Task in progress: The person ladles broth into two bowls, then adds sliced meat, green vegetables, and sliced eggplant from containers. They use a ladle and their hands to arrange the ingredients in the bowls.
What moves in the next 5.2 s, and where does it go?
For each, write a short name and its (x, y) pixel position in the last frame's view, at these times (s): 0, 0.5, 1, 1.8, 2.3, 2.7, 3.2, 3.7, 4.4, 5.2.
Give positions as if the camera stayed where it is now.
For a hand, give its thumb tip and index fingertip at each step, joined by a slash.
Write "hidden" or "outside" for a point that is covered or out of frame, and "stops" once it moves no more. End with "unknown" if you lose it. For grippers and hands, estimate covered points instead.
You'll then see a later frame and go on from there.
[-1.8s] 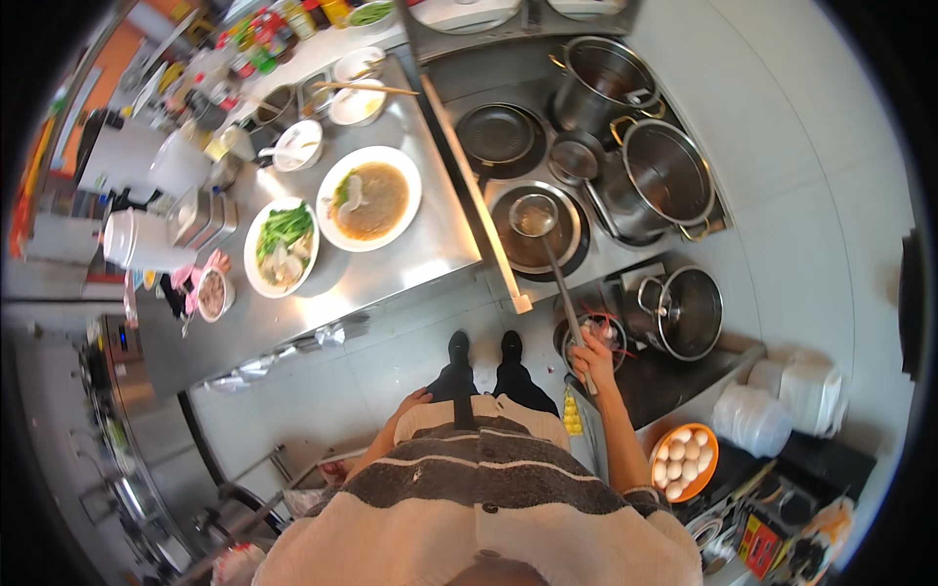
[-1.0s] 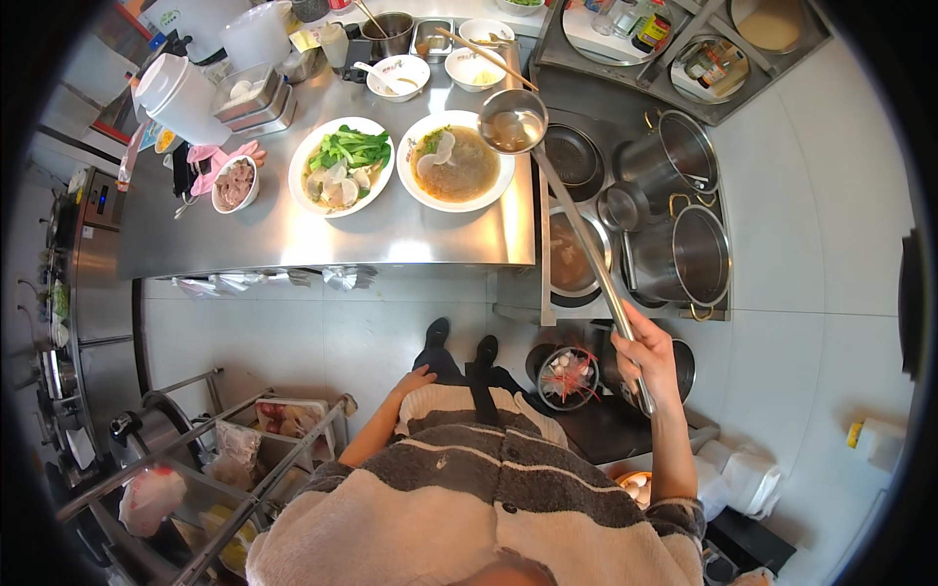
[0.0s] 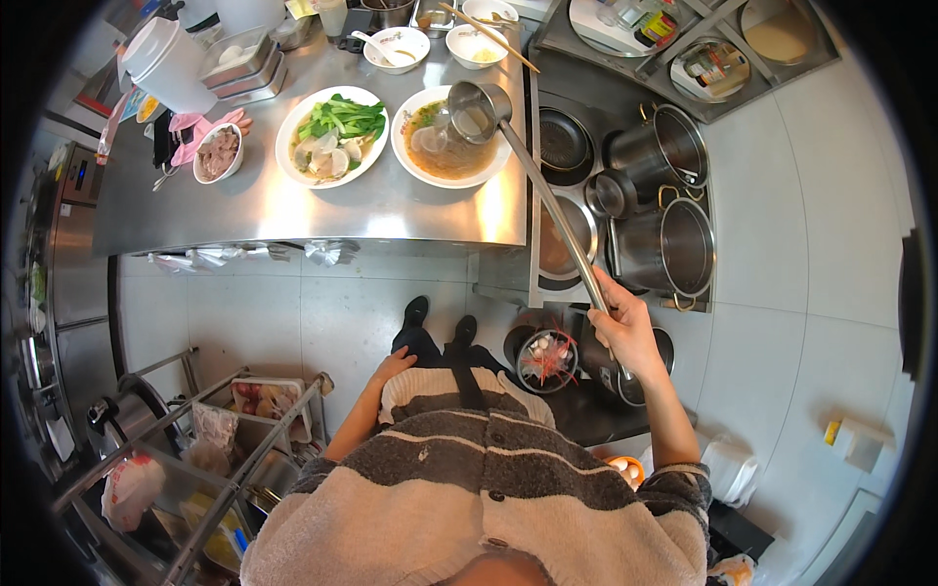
long-handled steel ladle: (545, 198) (542, 203) (551, 198) (603, 286) (589, 284) (594, 287) (587, 286) (574, 275) (573, 283) (582, 293)
right hand: (592, 315)/(592, 268) (589, 322)/(594, 275) (590, 315)/(592, 273) (592, 369)/(603, 344) (600, 345)/(604, 320) (600, 333)/(600, 319) (595, 344)/(595, 329) (567, 338)/(576, 313) (565, 328)/(570, 310) (587, 357)/(585, 339)

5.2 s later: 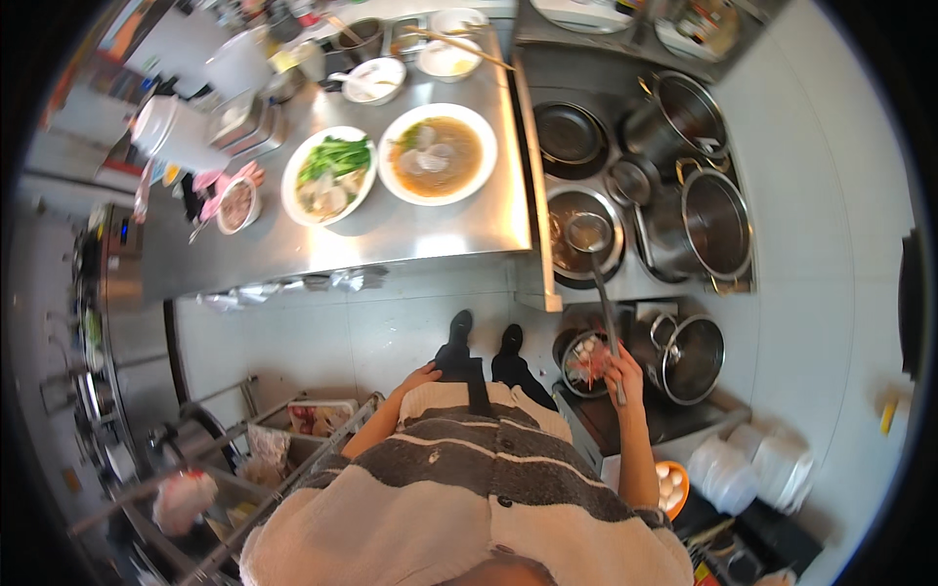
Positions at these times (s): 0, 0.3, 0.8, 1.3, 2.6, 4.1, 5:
long-handled steel ladle: (602, 290) (622, 271) (486, 190) (395, 184) (388, 181) (394, 179) (613, 207)
right hand: (613, 358)/(612, 339) (643, 378)/(646, 349) (577, 300)/(564, 253) (474, 246)/(455, 210) (474, 251)/(454, 207) (485, 253)/(462, 211) (658, 376)/(660, 324)

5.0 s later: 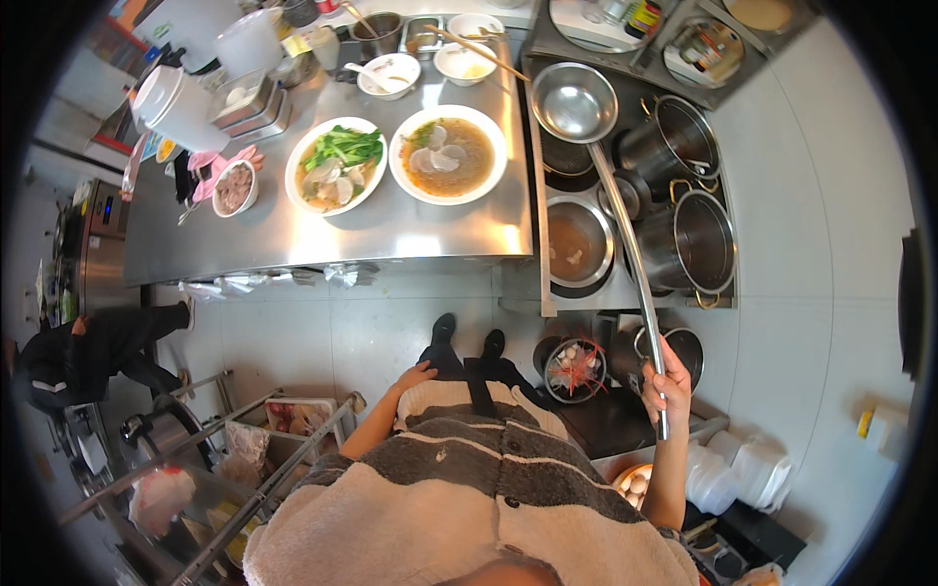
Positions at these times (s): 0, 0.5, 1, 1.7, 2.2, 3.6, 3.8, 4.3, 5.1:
long-handled steel ladle: (621, 220) (614, 294) (606, 289) (621, 300) (597, 282) hidden hidden hidden (405, 208)
small pinch of meat slices: hidden hidden hidden hidden hidden hidden hidden (228, 183) (290, 158)
right hand: (657, 377)/(658, 330) (594, 355)/(606, 334) (591, 353)/(598, 328) (587, 362)/(601, 340) (586, 349)/(603, 325) (240, 181)/(244, 171) (250, 182)/(253, 171) (245, 190)/(244, 184) (319, 167)/(321, 161)

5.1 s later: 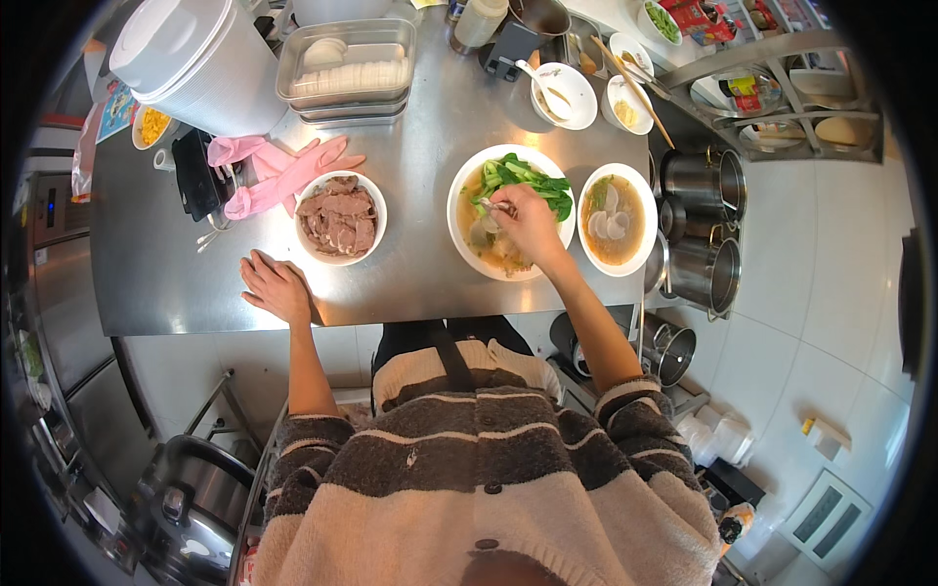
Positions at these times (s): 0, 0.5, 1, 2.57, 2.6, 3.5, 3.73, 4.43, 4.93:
small pinch of meat slices: (491, 214) (487, 204) (464, 214) stops
slice of cooked meat: hidden hidden hidden (366, 183) (384, 178) (482, 196) stops
right hand: (492, 210)/(493, 201) (498, 198)/(497, 190) (503, 197)/(503, 189) (399, 182)/(396, 170) (423, 173)/(420, 162) (535, 173)/(538, 161) (427, 210)/(422, 194) (368, 220)/(365, 204) (364, 221)/(361, 212)

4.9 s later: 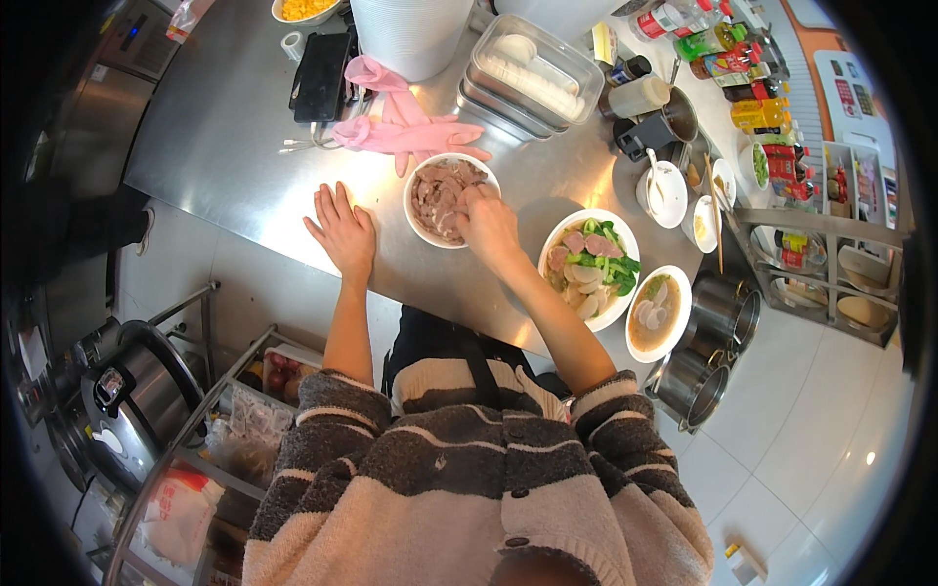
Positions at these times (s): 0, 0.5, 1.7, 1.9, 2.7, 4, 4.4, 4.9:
slice of cooked meat: (459, 214) (472, 193) (591, 244) (596, 244) (602, 242) (602, 242) (602, 242) hidden
slice of cooked meat: hidden hidden hidden hidden hidden (473, 211) (477, 201) (594, 229)
right hand: (463, 213)/(466, 204) (478, 197)/(480, 188) (603, 248)/(606, 243) (607, 242)/(611, 237) (470, 204)/(471, 185) (483, 215)/(484, 205) (488, 202)/(492, 190) (599, 232)/(602, 222)

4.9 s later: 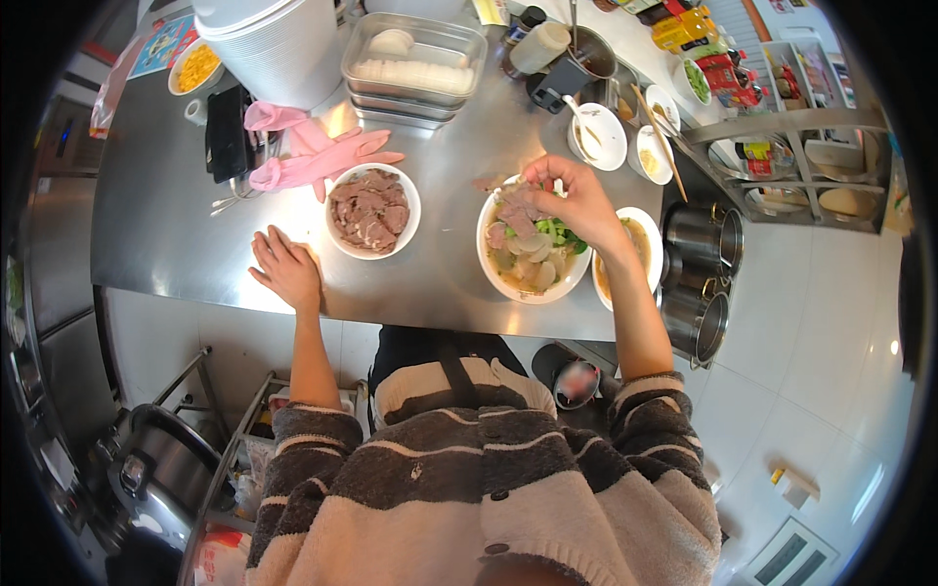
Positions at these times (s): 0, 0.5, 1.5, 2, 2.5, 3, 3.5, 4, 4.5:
lidded steel tray of white slices: (413, 60) (413, 60) (413, 60) (413, 60) (426, 59) (513, 106) (219, 232) (248, 273) (212, 282)
lidded steel tray of eggplant slices: hidden hidden hidden hidden hidden (412, 64) (408, 76) (249, 189) (234, 229)
slice of cooked meat: (513, 196) (542, 210) (543, 210) (543, 210) hidden hidden hidden hidden hidden
left hand: (291, 245)/(270, 228) (287, 245)/(268, 228) (284, 245)/(264, 228) (297, 198)/(293, 177) (368, 63)/(357, 72) (457, 119)/(444, 121) (196, 284)/(182, 279) (220, 300)/(217, 289) (221, 209)/(204, 187)
right hand: (518, 198)/(522, 187) (553, 214)/(561, 204) (579, 224)/(575, 210) (548, 135)/(548, 132) (488, 73)/(492, 84) (572, 119)/(574, 129) (439, 94)/(457, 107) (302, 181)/(320, 175) (366, 137)/(375, 128)

